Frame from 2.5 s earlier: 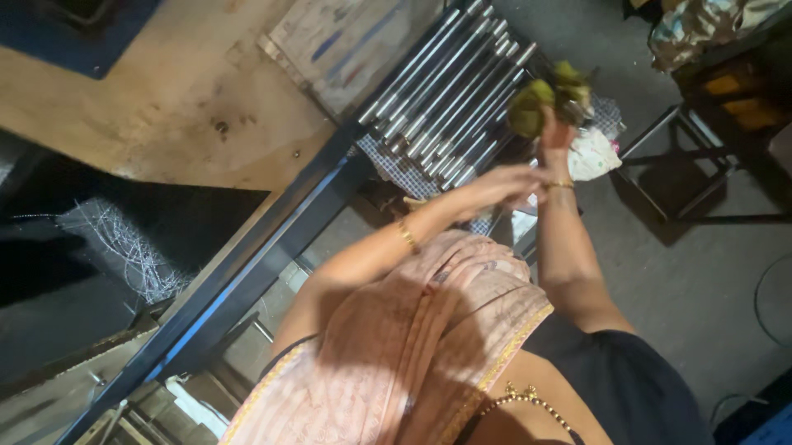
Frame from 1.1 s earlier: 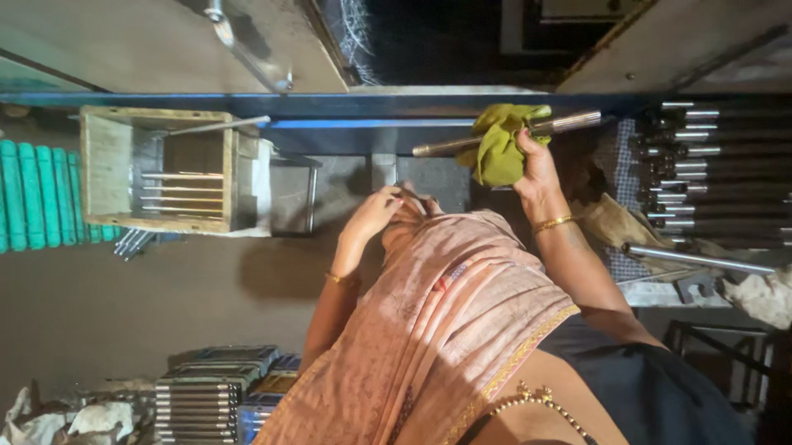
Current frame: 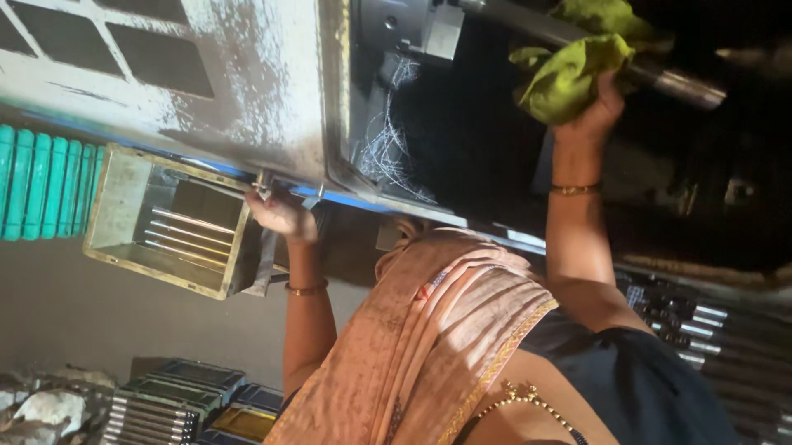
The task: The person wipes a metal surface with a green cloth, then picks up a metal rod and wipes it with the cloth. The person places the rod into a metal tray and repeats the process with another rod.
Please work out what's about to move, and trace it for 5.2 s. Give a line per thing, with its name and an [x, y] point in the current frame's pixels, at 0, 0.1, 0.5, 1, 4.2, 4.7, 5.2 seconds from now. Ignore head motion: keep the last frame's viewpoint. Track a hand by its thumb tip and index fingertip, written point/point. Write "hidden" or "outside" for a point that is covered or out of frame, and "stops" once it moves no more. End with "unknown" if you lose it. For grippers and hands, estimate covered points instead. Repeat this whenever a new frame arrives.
green cloth: [575, 64] [588, 58] [576, 46] [572, 46] hidden hidden outside
steel rod: [592, 51] [597, 41] [583, 27] [578, 27] hidden hidden hidden
sliding machine door with window grid: [173, 80] [172, 87] [184, 114] [183, 106] [224, 88] [208, 95] [199, 91]
left hand: [266, 202]/[263, 179] [264, 198]/[272, 190] [267, 197]/[263, 202] [266, 218]/[275, 210] [248, 162]/[257, 144] [249, 170]/[249, 148] [244, 173]/[261, 165]
right hand: [616, 65]/[604, 36] [626, 54]/[612, 31] [616, 38]/[605, 19] [611, 42]/[593, 22] unknown

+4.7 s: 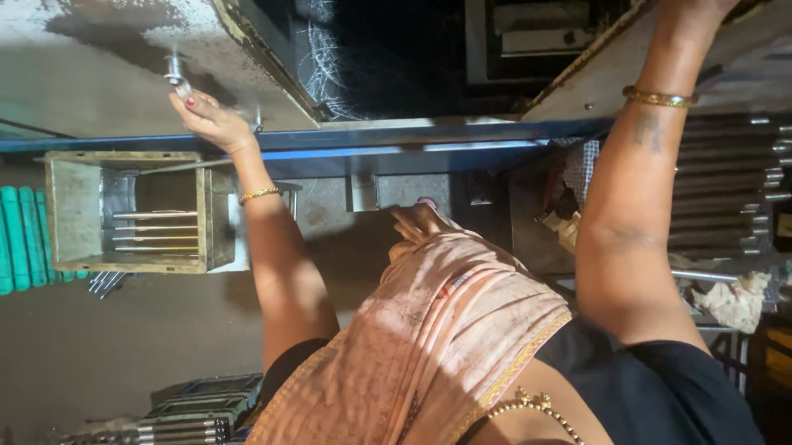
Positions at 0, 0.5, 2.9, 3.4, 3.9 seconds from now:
green cloth: hidden outside [715, 40] [714, 27] [708, 17]
sliding machine door with window grid: [130, 68] [126, 56] [85, 43] [83, 38] [90, 42]
left hand: [175, 88]/[171, 71] [172, 94]/[190, 92] [197, 130]/[206, 123] [198, 132]/[208, 128] [193, 119]/[206, 123]

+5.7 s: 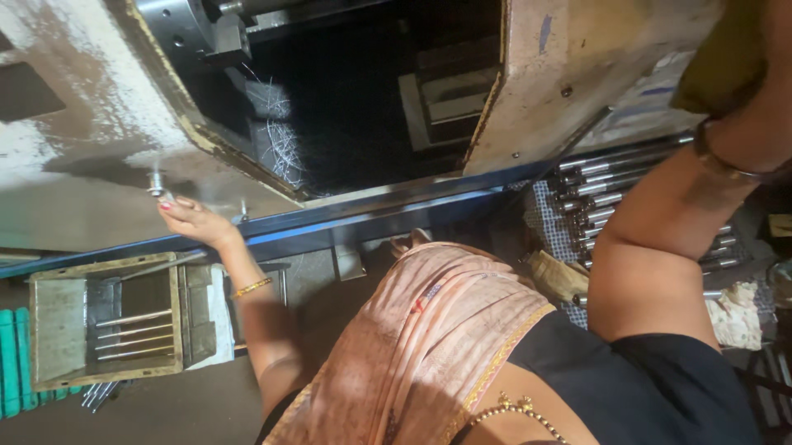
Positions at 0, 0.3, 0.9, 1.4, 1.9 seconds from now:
green cloth: [724, 62] [671, 75] [534, 121] stops
sliding machine door with window grid: [93, 136] [108, 126] [171, 106] [236, 92] [269, 91]
left hand: [155, 200]/[176, 199] [213, 187]/[228, 193] [320, 175]/[333, 188] [388, 171]/[397, 180] [425, 161]/[430, 171]
right hand: [702, 30]/outside [668, 21]/outside [528, 115]/[594, 51] [523, 110]/[592, 53] [531, 117]/[584, 49]

